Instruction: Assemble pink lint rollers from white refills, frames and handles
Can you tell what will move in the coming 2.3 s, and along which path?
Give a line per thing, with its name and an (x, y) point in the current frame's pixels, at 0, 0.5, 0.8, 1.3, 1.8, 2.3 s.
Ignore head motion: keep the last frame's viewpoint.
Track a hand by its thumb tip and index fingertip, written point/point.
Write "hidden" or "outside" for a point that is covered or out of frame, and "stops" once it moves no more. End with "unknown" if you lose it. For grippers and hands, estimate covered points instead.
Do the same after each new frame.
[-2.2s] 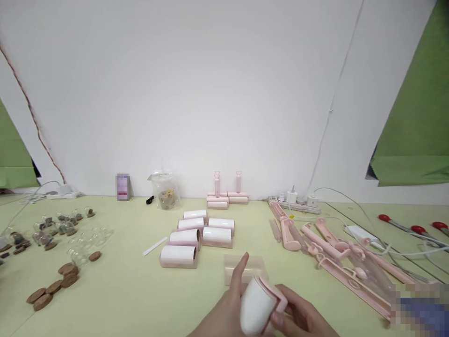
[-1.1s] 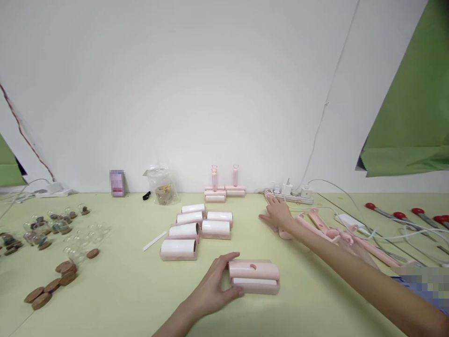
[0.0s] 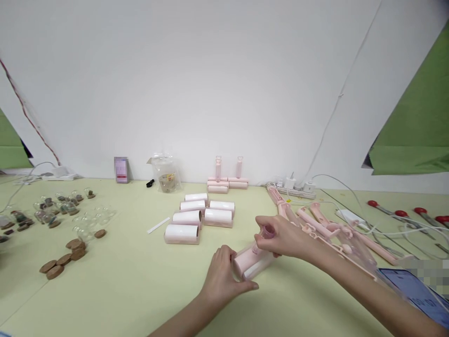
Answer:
pink roller head with white refill: (253, 261) (253, 261) (252, 265) (256, 266) stops
translucent pink roller cover: (258, 270) (258, 270) (258, 272) (256, 278) stops
translucent pink tube handle: (262, 239) (260, 238) (261, 238) (254, 243) (254, 245) (258, 246)
pink heart-shaped handle cap: hidden hidden hidden (305, 213) (295, 206) (259, 227)
left hand: (256, 287)/(235, 262) (256, 289)/(236, 264) (251, 284)/(240, 268) (259, 260)/(237, 209) (267, 244)/(278, 245) (264, 246)/(261, 251)
right hand: (261, 239)/(272, 234) (256, 235)/(264, 234) (253, 239)/(265, 239) (307, 227)/(304, 225) (298, 202)/(299, 211) (261, 233)/(257, 229)

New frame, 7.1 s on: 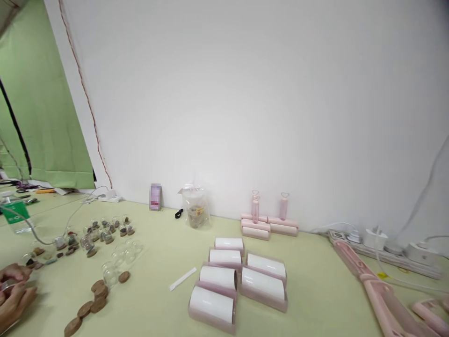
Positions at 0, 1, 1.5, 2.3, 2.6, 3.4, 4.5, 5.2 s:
pink roller head with white refill: hidden hidden (326, 269) (292, 239) stops
translucent pink roller cover: hidden hidden (325, 279) (292, 247) stops
translucent pink tube handle: hidden hidden (328, 244) (291, 220) stops
pink heart-shaped handle cap: hidden hidden (331, 222) (292, 204) stops
white refill roll: (212, 305) (212, 305) (212, 305) (214, 313) outside outside outside outside
translucent pink roller cover: (210, 320) (210, 320) (210, 320) (212, 332) outside outside outside outside

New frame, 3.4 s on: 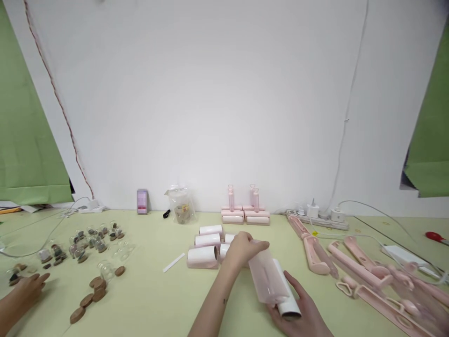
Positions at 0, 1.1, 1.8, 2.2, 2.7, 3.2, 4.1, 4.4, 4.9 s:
white refill roll: (283, 289) (281, 310) (278, 332) (278, 334) (273, 326) (261, 298) (255, 320) (237, 306) (239, 297)
translucent pink roller cover: (265, 278) (236, 278) stops
left hand: (269, 246)/(256, 247) (255, 292)/(256, 277) (252, 291)/(261, 278) (254, 297)/(264, 281) (262, 309)/(265, 285) (254, 313)/(255, 283) (250, 273)/(272, 301) (231, 260)/(249, 281) (227, 258)/(244, 274)
right hand: (280, 274)/(271, 275) (276, 282)/(263, 293) (268, 300)/outside (268, 303)/outside (271, 299)/(265, 328) (276, 286)/(266, 282) (289, 300)/(280, 265) unknown

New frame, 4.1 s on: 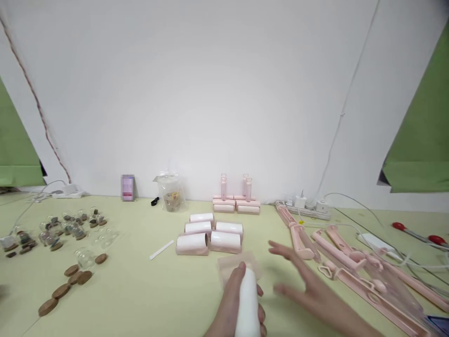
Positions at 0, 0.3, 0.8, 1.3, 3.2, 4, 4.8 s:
white refill roll: (248, 302) (232, 290) (235, 281) (241, 261) (267, 326) (250, 275) (254, 297)
translucent pink roller cover: (234, 269) (234, 269) (234, 269) (234, 269) (234, 269) (256, 303) (256, 309)
pink roller frame: (300, 242) (298, 242) (296, 242) (267, 257) hidden (247, 261) (251, 282)
left hand: (243, 258)/(264, 283) (225, 245)/(243, 265) (221, 244)/(237, 259) (230, 230)/(233, 234) outside/(271, 314) (241, 311)/(235, 268) (242, 316)/(238, 278)

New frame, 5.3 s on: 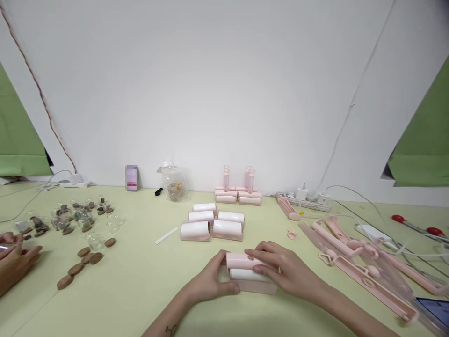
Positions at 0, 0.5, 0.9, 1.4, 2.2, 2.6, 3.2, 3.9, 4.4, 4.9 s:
white refill roll: (250, 275) (251, 276) (252, 271) (252, 272) (254, 283) (256, 284) (257, 285) (259, 299) (257, 299) (264, 298)
translucent pink roller cover: (253, 286) (254, 287) (255, 285) (254, 286) (254, 288) (257, 290) (257, 293) (263, 304) (257, 308) hidden
pink roller frame: (248, 261) (248, 262) (250, 256) (250, 258) (253, 270) (255, 271) (256, 273) (253, 287) (259, 285) (270, 288)
translucent pink tube handle: (312, 236) (312, 236) (312, 236) (312, 236) (312, 236) (310, 233) (263, 253) (263, 261) (257, 265) (258, 258)
pink heart-shaped handle cap: (292, 235) (292, 235) (292, 235) (292, 235) (292, 235) (292, 235) (292, 235) (292, 235) (284, 230) (275, 224)
left hand: (240, 292)/(237, 262) (240, 293)/(237, 263) (240, 290)/(238, 259) (240, 291)/(238, 259) (239, 290)/(235, 253) (240, 294)/(237, 256) (244, 297)/(240, 263) (256, 319)/(247, 293) (263, 304)/(232, 223) (282, 250)/(261, 262)
right hand: (257, 265)/(244, 253) (258, 266)/(245, 256) (258, 261)/(246, 250) (259, 261)/(247, 252) (273, 241)/(267, 232) (303, 225)/(306, 224) (257, 252)/(265, 251) (252, 257)/(268, 260) (284, 227)/(280, 224) (273, 221)/(264, 216)

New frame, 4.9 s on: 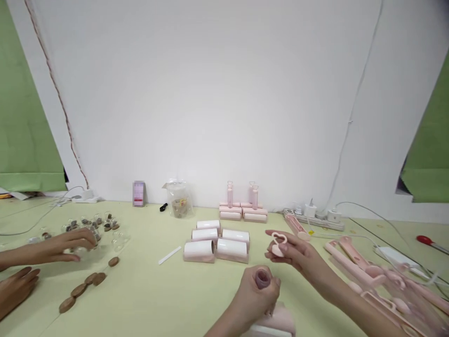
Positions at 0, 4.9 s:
white refill roll: (271, 331) (224, 222)
pink roller frame: (276, 319) (225, 216)
translucent pink tube handle: (263, 284) (225, 203)
pink heart-shaped handle cap: (279, 244) (226, 192)
right hand: (277, 241)/(268, 235) (193, 266)/(196, 253)

